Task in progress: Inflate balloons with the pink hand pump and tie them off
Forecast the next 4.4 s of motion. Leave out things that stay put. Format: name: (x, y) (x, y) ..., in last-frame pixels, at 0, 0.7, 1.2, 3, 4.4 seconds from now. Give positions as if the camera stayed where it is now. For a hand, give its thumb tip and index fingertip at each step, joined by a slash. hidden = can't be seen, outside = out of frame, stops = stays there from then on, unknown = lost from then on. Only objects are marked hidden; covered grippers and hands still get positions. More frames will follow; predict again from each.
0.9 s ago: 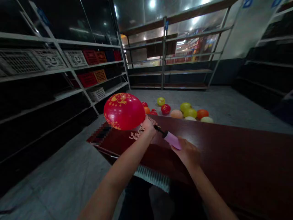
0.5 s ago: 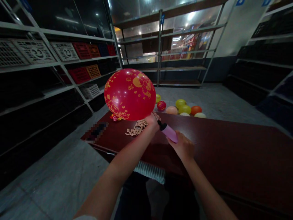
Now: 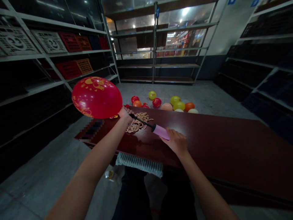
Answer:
red balloon with gold print: (97, 98) (120, 100) (106, 108) (95, 109) hidden
left hand: (126, 105)/(125, 109) (146, 107)/(148, 115) (132, 109)/(132, 114) (123, 109)/(123, 113) unknown

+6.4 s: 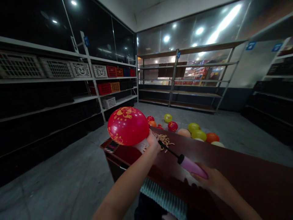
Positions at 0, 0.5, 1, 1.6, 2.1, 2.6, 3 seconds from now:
red balloon with gold print: (128, 126) (135, 121) (132, 123) (122, 127) (131, 125) (122, 126) (121, 128)
pink hand pump: (192, 167) (179, 155) (185, 163) (191, 163) (182, 157) (194, 166) (194, 166)
left hand: (151, 129)/(154, 137) (159, 129)/(162, 138) (156, 131)/(157, 137) (149, 128)/(151, 134) (157, 130)/(160, 138) (148, 128)/(149, 134) (146, 127)/(148, 133)
right hand: (193, 173)/(188, 167) (176, 159)/(175, 144) (176, 161)/(178, 151) (179, 161)/(183, 151) (172, 157)/(174, 146) (185, 166)/(184, 154) (184, 164)/(185, 153)

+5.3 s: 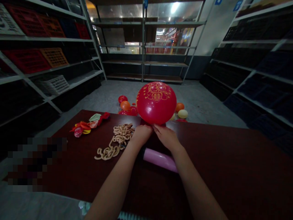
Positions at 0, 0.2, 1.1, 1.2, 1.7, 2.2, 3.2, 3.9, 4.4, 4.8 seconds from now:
red balloon with gold print: (156, 103) (145, 105) (160, 103) (159, 103) (151, 100) (151, 101) (155, 102) (152, 102) (155, 103) (150, 101)
beige curved balloon tie: hidden hidden hidden hidden hidden (155, 106) (161, 110) (165, 112) (162, 107) (150, 105)
left hand: (150, 129)/(150, 134) (152, 129)/(150, 132) (141, 119)/(141, 125) (134, 125)/(133, 127) (129, 128)/(129, 127) (156, 105)/(160, 101) (160, 119)/(162, 112) (163, 117)/(165, 116) (159, 112)/(163, 110) (149, 100)/(149, 101)
right hand: (154, 128)/(151, 126) (154, 128)/(151, 128) (162, 119)/(161, 118) (161, 118)/(161, 117) (155, 116)/(154, 115) (155, 116)/(155, 115) (156, 120)/(158, 115) (166, 113)/(160, 117) (165, 105)/(163, 110) (154, 105)/(152, 111)

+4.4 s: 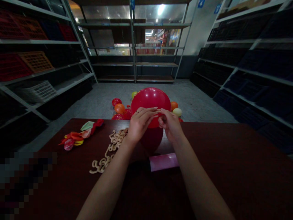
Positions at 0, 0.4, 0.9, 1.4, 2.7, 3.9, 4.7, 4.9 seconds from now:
red balloon with gold print: (151, 107) (145, 105) (155, 100) (153, 103) (154, 97) (156, 99) (157, 98) (152, 90)
beige curved balloon tie: (158, 111) (146, 109) (147, 118) (155, 111) (157, 113) (151, 105) stops
left hand: (156, 117)/(159, 114) (144, 104)/(144, 105) (146, 107)/(145, 108) (151, 110)/(151, 110) (155, 113)/(154, 113) (149, 104)/(148, 108) (156, 110)/(157, 109) (154, 111)/(155, 110)
right hand: (160, 108)/(159, 114) (149, 110)/(148, 115) (140, 121)/(142, 120) unknown

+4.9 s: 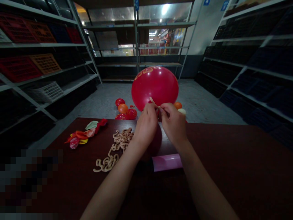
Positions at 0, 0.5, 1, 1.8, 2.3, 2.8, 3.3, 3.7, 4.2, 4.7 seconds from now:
red balloon with gold print: (155, 90) (161, 100) (161, 105) (158, 105) (158, 98) (152, 106) (163, 94) (162, 88) (159, 94) (158, 95)
beige curved balloon tie: (153, 103) (152, 108) (157, 112) (155, 112) (160, 105) (158, 106) (160, 104) (158, 106) stops
right hand: (161, 109)/(158, 110) (157, 112)/(154, 115) (161, 113)/(158, 115) (159, 112)/(157, 115) (160, 109)/(161, 111) (156, 109)/(157, 113) (161, 106)/(161, 109) (161, 109)/(159, 111) (161, 111)/(159, 113) (160, 112)/(158, 114)

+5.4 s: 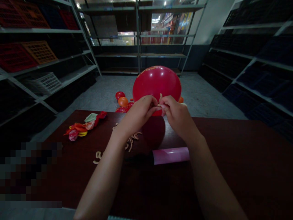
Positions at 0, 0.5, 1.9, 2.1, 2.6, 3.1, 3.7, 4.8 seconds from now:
red balloon with gold print: (157, 90) (160, 87) (171, 76) (170, 73) (168, 74) (175, 65) (172, 77) (162, 91)
beige curved balloon tie: (160, 103) (162, 101) (152, 104) (152, 104) (160, 98) (152, 101) (147, 102) (149, 103)
left hand: (158, 108)/(157, 108) (163, 107)/(158, 102) (149, 93)/(148, 99) (151, 92)/(150, 99) (160, 96)/(159, 98) (151, 91)/(149, 96) (142, 87)/(145, 98) (144, 89)/(143, 99)
right hand: (162, 105)/(160, 107) (162, 103)/(162, 107) (156, 107)/(151, 109) (153, 107)/(149, 107) (159, 99)/(158, 100) (155, 103)/(152, 106) (153, 106)/(150, 110) (156, 107)/(154, 113)

